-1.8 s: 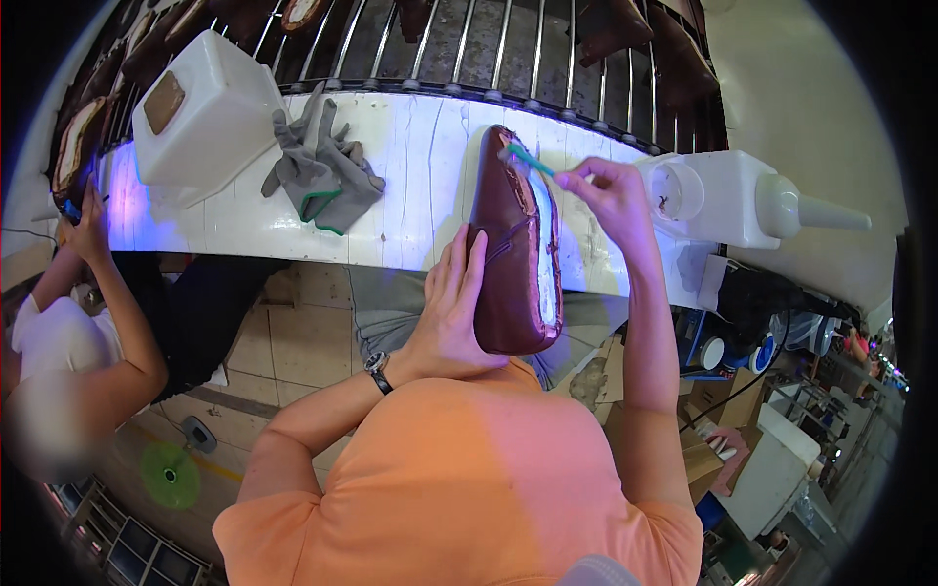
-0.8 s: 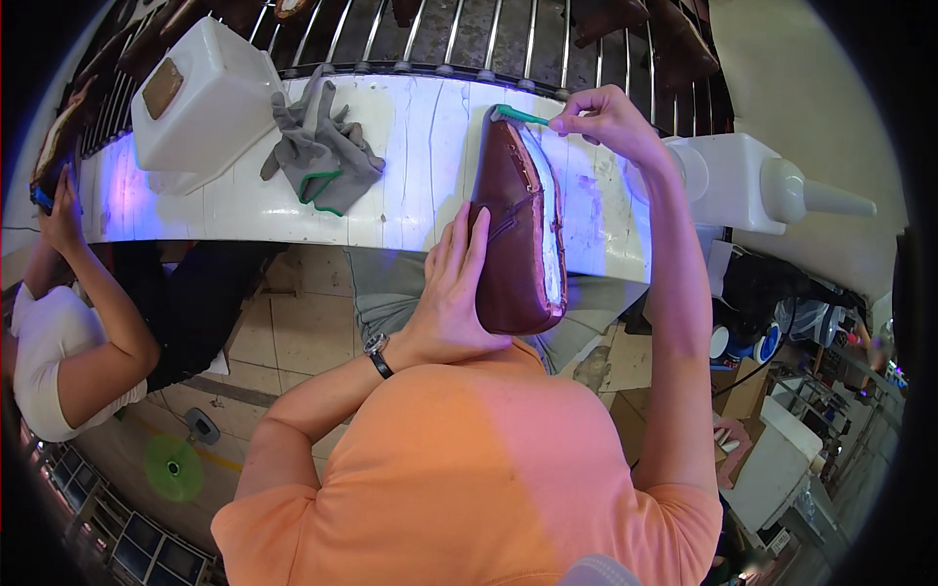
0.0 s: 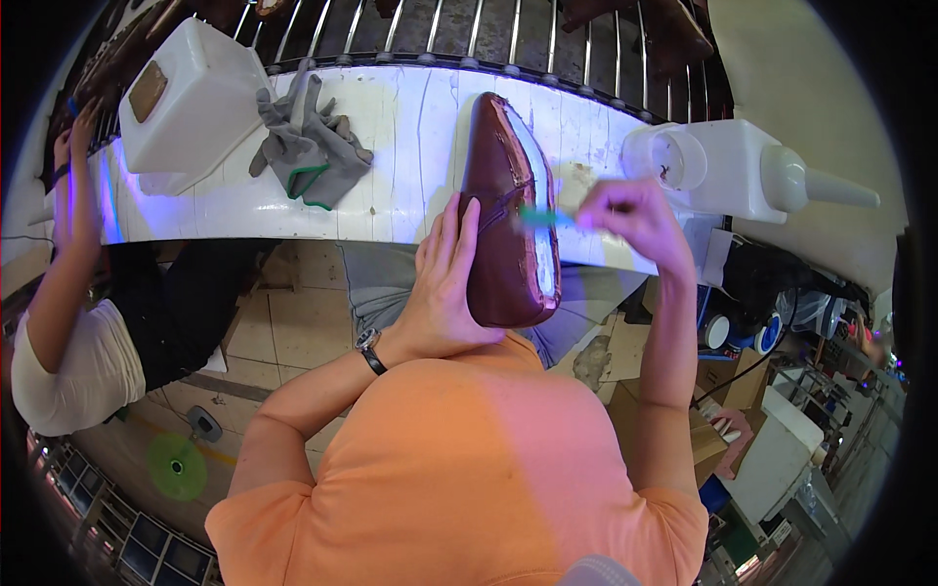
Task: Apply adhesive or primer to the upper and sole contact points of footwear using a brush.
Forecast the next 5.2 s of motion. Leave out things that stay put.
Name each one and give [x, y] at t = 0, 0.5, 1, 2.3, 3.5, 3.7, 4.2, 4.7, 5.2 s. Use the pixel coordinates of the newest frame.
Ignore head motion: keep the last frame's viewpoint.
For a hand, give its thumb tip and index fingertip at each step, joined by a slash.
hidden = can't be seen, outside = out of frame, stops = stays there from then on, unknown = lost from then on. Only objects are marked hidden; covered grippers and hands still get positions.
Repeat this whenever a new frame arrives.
green toothbrush: [557, 218] [563, 240] [564, 260] [530, 201] [587, 100] [576, 159] [610, 277] [613, 298] [697, 273]
brown leather ankle boot: [509, 220] [506, 216] [500, 215] [459, 193] [442, 176] [480, 200] [501, 206] [494, 197] outside
left hand: [501, 325]/[475, 200] [498, 324]/[474, 197] [490, 322]/[470, 190] [454, 294]/[443, 151] [451, 279]/[440, 170] [485, 303]/[457, 160] [493, 314]/[471, 166] [486, 305]/[463, 156] [427, 11]/outside
right hand: [578, 224]/[580, 221] [583, 233]/[585, 231] [584, 263]/[585, 246] [559, 194]/[556, 174] [615, 106]/[617, 99] [613, 167]/[616, 165] [640, 273]/[639, 250] [639, 287]/[636, 266] [708, 283]/[699, 262]

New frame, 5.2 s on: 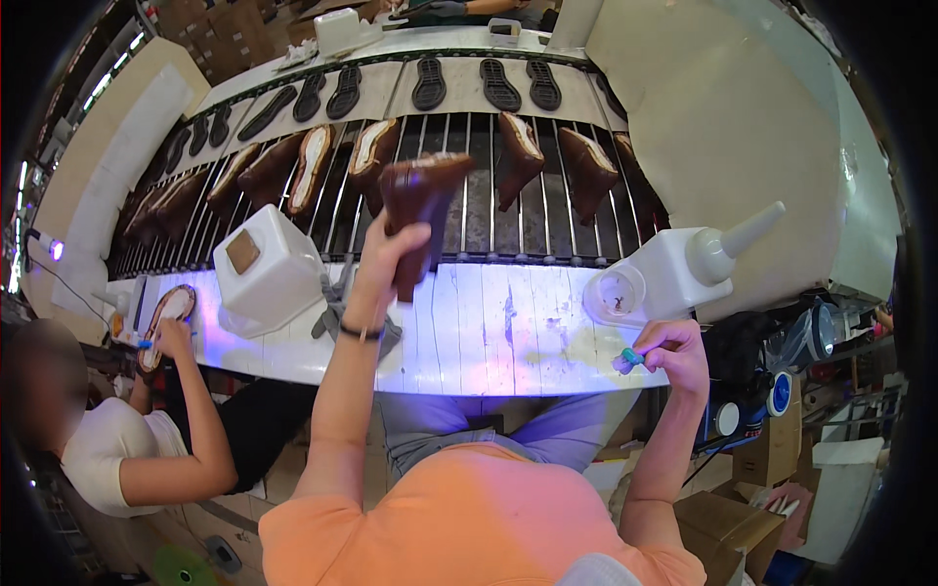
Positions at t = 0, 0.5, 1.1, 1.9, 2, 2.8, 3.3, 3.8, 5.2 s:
green toothbrush: [633, 357] [639, 345] [638, 352] [623, 300] [622, 299] [619, 303] [513, 401] [541, 304] [539, 354]
brown leather ankle boot: [419, 205] [441, 145] [395, 169] stops
brown leather ankle boot: [589, 170] [589, 170] [578, 161] [505, 328] [504, 327] [469, 346] [488, 355] [492, 360] [488, 379]
left hand: [424, 229]/[421, 206] [495, 165]/[448, 121] [588, 192]/[556, 160] [476, 341]/[459, 296] [482, 316]/[458, 283] [496, 358]/[480, 317] [487, 366]/[479, 339] [496, 374]/[480, 354] [502, 383]/[497, 332]
right hand: [642, 360]/[635, 349] [647, 353]/[642, 349] [640, 360]/[634, 359] [632, 317]/[639, 317] [632, 314]/[638, 314] [613, 310]/[610, 304] [525, 408]/[524, 393] [550, 320]/[553, 318] [550, 376]/[554, 369]

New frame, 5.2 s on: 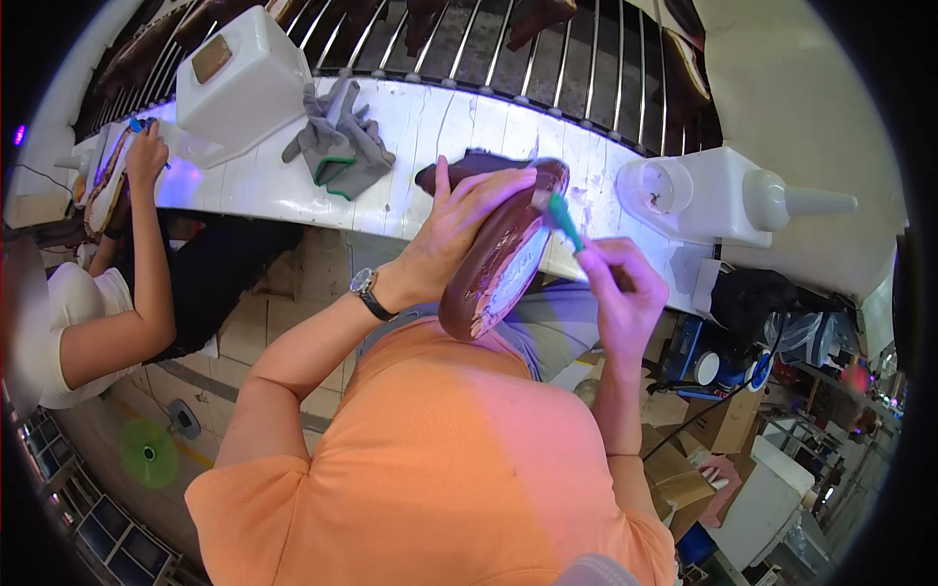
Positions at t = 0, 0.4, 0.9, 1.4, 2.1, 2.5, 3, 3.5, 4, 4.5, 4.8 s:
green toothbrush: [569, 227] [567, 255] [624, 114] [630, 152] [634, 109] [602, 196] [656, 201] [664, 199] [565, 206] [549, 126] [547, 127]
brown leather ankle boot: [498, 242] [521, 221] [561, 149] [550, 165] [543, 158] [525, 122] [494, 171] [498, 176] [510, 206] stops
left hand: [511, 251]/[525, 183] [516, 270]/[571, 169] [524, 192]/[580, 106] [519, 221]/[559, 136] [498, 211]/[559, 108] [505, 166]/[524, 86] [491, 223]/[468, 135] [480, 260]/[475, 161] [487, 297]/[491, 192] stops
right hand: [576, 258]/[582, 251] [584, 272]/[595, 252] [648, 142]/[655, 127] [653, 179]/[661, 164] [658, 135]/[669, 121] [633, 200]/[635, 189] [661, 220]/[666, 227] [663, 221]/[659, 211] [576, 218]/[577, 213] [561, 139]/[566, 141] [563, 138]/[565, 143]

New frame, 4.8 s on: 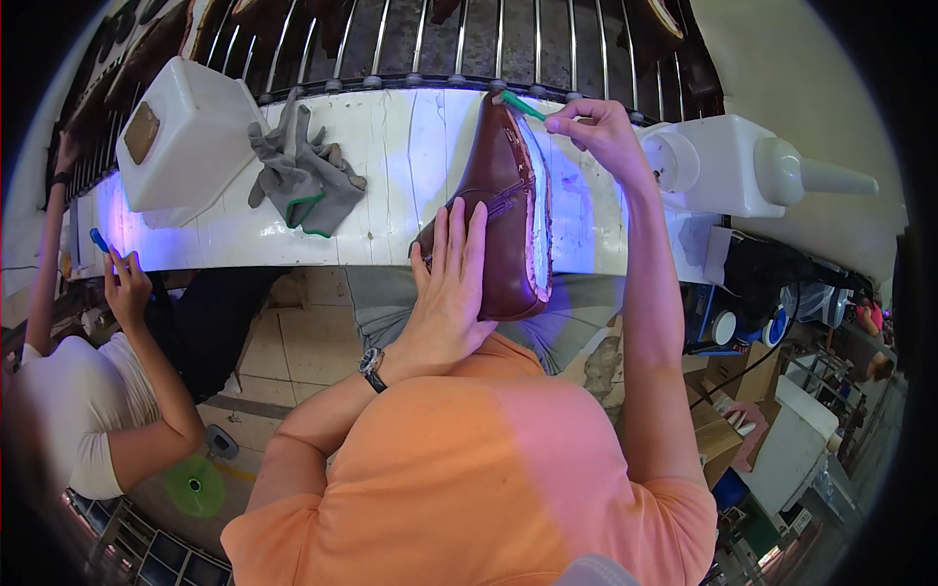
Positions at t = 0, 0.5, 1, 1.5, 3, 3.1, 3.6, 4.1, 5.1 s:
green toothbrush: [531, 111] [556, 203] [553, 173] [554, 190] [450, 127] [426, 134] [415, 155] [451, 155] [451, 140]
brown leather ankle boot: [498, 214] [500, 214] [501, 214] [500, 213] [432, 180] [432, 179] [425, 172] [423, 169] [433, 171]
left hand: [491, 312]/[478, 206] [487, 312]/[477, 207] [493, 306]/[476, 204] [492, 309]/[475, 199] [414, 253]/[372, 173] [412, 252]/[372, 174] [406, 245]/[368, 173] [403, 242]/[368, 170] [432, 235]/[376, 166]
right hand: [550, 123]/[553, 126] [570, 216]/[571, 214] [572, 199]/[574, 198] [575, 215]/[575, 212] [480, 127]/[480, 120] [456, 131]/[459, 122] [445, 148]/[443, 137] [468, 134]/[459, 121] [483, 131]/[480, 114]

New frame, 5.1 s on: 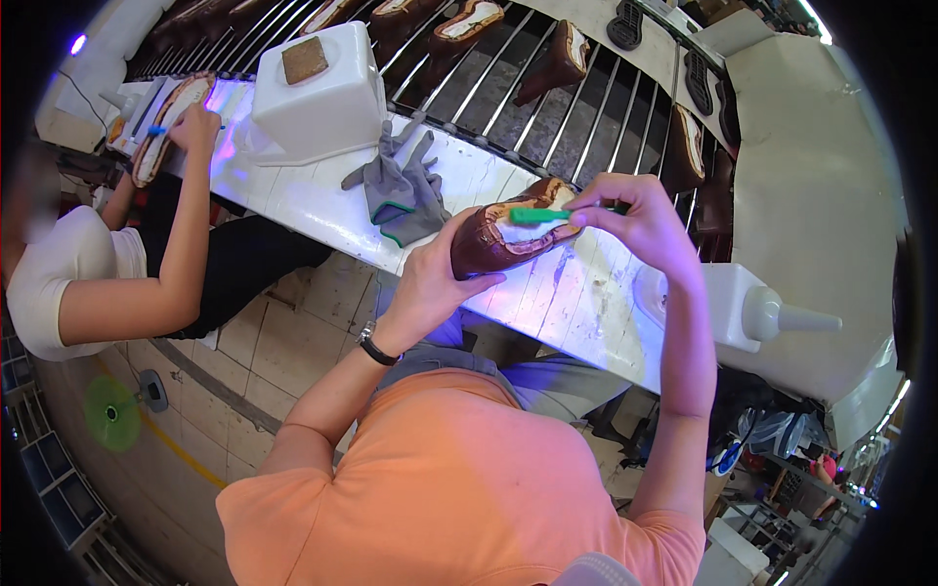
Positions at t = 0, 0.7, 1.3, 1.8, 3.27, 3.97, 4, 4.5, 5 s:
green toothbrush: [550, 215] [557, 293] [686, 368] [665, 390] [655, 379] [668, 316] [669, 313] [664, 297] [665, 301]
brown leather ankle boot: [507, 234] [523, 249] [578, 95] stops
brown leather ankle boot: hidden [713, 201] [713, 201] [713, 201] [709, 185] [603, 171] [589, 183] [532, 248] [534, 187]
left hand: [498, 279]/[481, 209] [500, 305]/[500, 234] [605, 125]/[585, 95] [702, 179]/[695, 130] [694, 216]/[700, 168] [573, 194]/[578, 146] [548, 221]/[561, 165] [556, 221]/[531, 197] [557, 238]/[555, 182]
right hand: [575, 218]/[575, 206] [585, 294]/[584, 279] [687, 380]/[690, 368] [664, 400]/[666, 393] [656, 387]/[657, 380] [667, 338]/[669, 336] [668, 335]/[671, 334] [670, 317]/[671, 319] [665, 317]/[668, 321]

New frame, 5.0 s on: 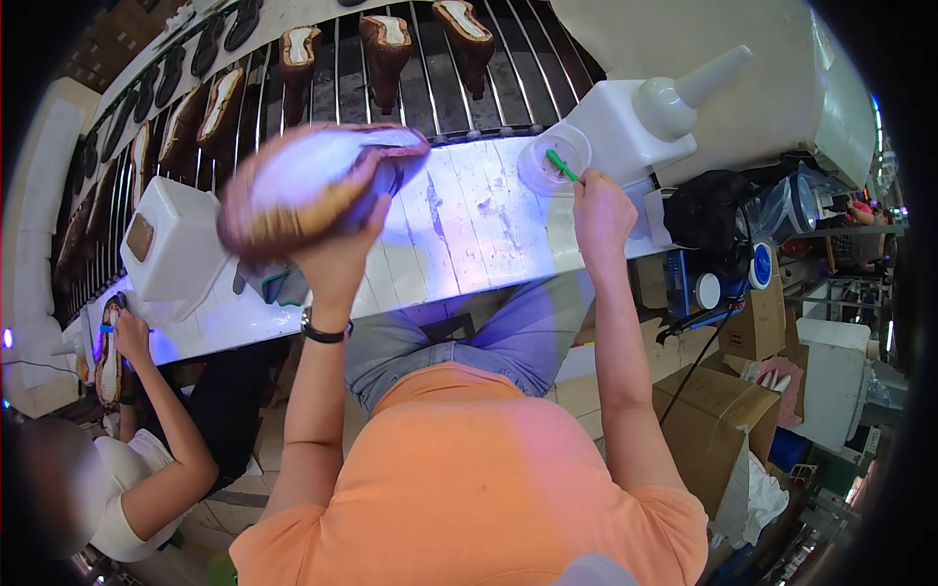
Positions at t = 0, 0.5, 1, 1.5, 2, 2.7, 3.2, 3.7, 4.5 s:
green toothbrush: [566, 170] [571, 166] [458, 296] [468, 176] [469, 196] [453, 340] [460, 272] [451, 245] [430, 125]
brown leather ankle boot: [319, 190] [383, 263] [412, 261] [421, 264] [422, 263] [415, 267] [409, 264] [416, 277] [409, 181]
left hand: [386, 206]/[343, 167] [340, 264]/[369, 223] [438, 275]/[394, 255] [438, 274]/[406, 262] [440, 279]/[410, 265] [439, 272]/[399, 254] [457, 276]/[391, 231] [445, 286]/[402, 223] [413, 240]/[421, 128]
right hand: [576, 185]/[585, 186] [577, 182]/[575, 183] [475, 299]/[467, 282] [483, 195]/[486, 191] [488, 205]/[489, 203] [477, 323]/[472, 316] [483, 285]/[480, 277] [480, 270]/[478, 259] [467, 131]/[466, 113]

